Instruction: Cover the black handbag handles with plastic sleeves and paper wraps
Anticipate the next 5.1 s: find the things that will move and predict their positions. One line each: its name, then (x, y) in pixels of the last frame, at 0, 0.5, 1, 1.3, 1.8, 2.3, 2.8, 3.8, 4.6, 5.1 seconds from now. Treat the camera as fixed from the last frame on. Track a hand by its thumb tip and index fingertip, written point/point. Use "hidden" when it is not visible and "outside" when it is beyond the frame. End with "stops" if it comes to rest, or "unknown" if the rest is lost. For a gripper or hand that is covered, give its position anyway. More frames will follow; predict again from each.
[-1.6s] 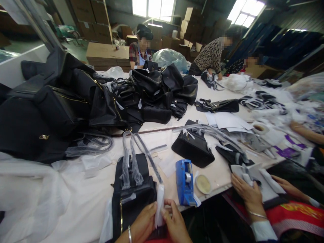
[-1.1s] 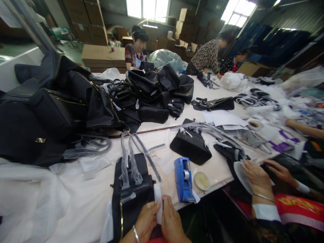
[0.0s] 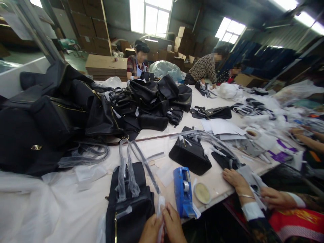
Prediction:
piece of clear tape: hidden hidden hidden hidden (190, 203) (193, 213) (193, 216) (193, 215) hidden hidden
right hand: (162, 207)/(162, 214) (163, 202)/(161, 209) (160, 201)/(161, 209) (183, 197)/(180, 197) (192, 203)/(192, 211) (195, 217)/(198, 227) (195, 221)/(197, 228) (194, 221)/(195, 226) unknown

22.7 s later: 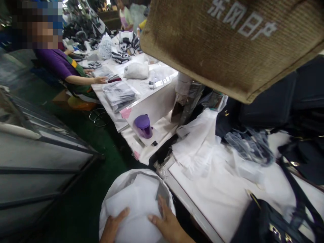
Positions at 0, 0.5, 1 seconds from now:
left hand: (127, 207)/(128, 205) (131, 206)/(132, 203) (132, 210)/(134, 210)
right hand: (152, 216)/(160, 197) (146, 213)/(152, 199) (143, 217)/(146, 204)

